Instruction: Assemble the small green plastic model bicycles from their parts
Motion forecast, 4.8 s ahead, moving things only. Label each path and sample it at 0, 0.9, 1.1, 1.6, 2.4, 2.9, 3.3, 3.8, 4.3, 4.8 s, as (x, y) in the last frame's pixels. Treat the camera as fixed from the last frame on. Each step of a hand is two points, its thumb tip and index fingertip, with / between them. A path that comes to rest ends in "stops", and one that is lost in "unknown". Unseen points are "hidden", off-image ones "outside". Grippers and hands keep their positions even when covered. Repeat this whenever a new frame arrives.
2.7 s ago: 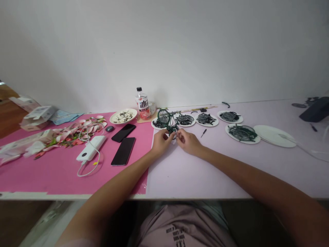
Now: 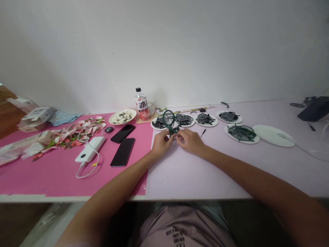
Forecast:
green model bicycle: (170, 123) (164, 121) (164, 120) (162, 121) (163, 123) stops
small dark U-shaped bicycle part: hidden (189, 136) (189, 136) (189, 137) (177, 133) hidden hidden hidden hidden hidden
left hand: (175, 135)/(173, 137) (170, 130)/(165, 138) (169, 129)/(165, 136) (170, 127)/(164, 135) (169, 125)/(166, 133) (171, 125)/(167, 134) (172, 126)/(170, 133) (172, 127)/(171, 134) (173, 128)/(168, 137) (175, 130)/(169, 136)
right hand: (178, 137)/(180, 140) (186, 127)/(189, 133) (189, 135)/(188, 132) (190, 141)/(190, 137) (179, 134)/(178, 134) (180, 135)/(179, 138) (180, 136)/(180, 139) (181, 136)/(182, 138) (179, 139)/(181, 140) (177, 140)/(179, 141)

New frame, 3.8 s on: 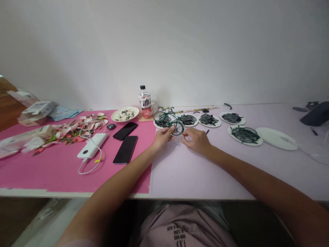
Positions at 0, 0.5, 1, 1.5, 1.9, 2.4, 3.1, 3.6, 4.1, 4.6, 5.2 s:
green model bicycle: (169, 121) (168, 121) (168, 122) (168, 122) (164, 121) (161, 120) (161, 120) (166, 122) (166, 121) (163, 120) (163, 120)
left hand: (176, 126)/(173, 133) (177, 127)/(171, 136) (179, 129)/(172, 135) (180, 131)/(173, 134) (176, 128)/(168, 132) (170, 127)/(166, 129) (174, 130)/(169, 128) (176, 134)/(172, 130) (176, 133)/(172, 129) (174, 129)/(170, 127) (174, 130)/(170, 127)
right hand: (184, 136)/(185, 138) (182, 138)/(184, 139) (180, 140)/(182, 141) (179, 141)/(180, 142) (176, 145)/(176, 146) (180, 141)/(181, 140) (181, 138)/(179, 138) (180, 133)/(181, 133) (181, 133)/(183, 134) (181, 140)/(182, 139) (180, 138)/(180, 139)

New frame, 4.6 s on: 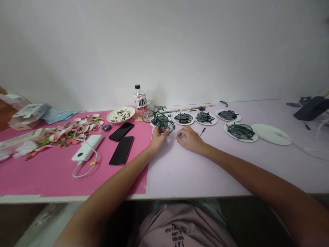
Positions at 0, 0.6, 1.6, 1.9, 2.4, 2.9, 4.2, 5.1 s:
right hand: (178, 139)/(178, 138) (177, 137)/(177, 138) (180, 130)/(180, 133) (180, 130)/(180, 133) (179, 130)/(180, 133) (179, 132)/(180, 135) (179, 130)/(178, 132) (176, 135)/(175, 136)

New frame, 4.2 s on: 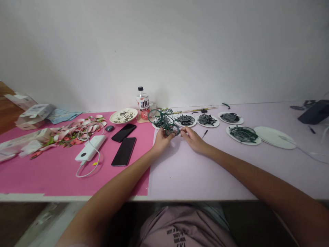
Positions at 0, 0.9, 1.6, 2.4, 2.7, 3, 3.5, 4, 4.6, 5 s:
left hand: (176, 133)/(171, 128) (176, 135)/(172, 131) (178, 134)/(173, 132) (173, 129)/(168, 128) (172, 127)/(166, 126) (173, 128)/(168, 127) (173, 131)/(168, 129) (174, 130)/(169, 128) (175, 132)/(170, 130) (177, 133)/(171, 131)
right hand: (181, 132)/(180, 134) (178, 137)/(177, 138) (180, 135)/(179, 136) (175, 144)/(173, 144) (171, 147)/(171, 146) (170, 148)/(169, 150) (172, 145)/(171, 147) (183, 130)/(182, 131) (178, 135)/(178, 135) (178, 134)/(179, 134)

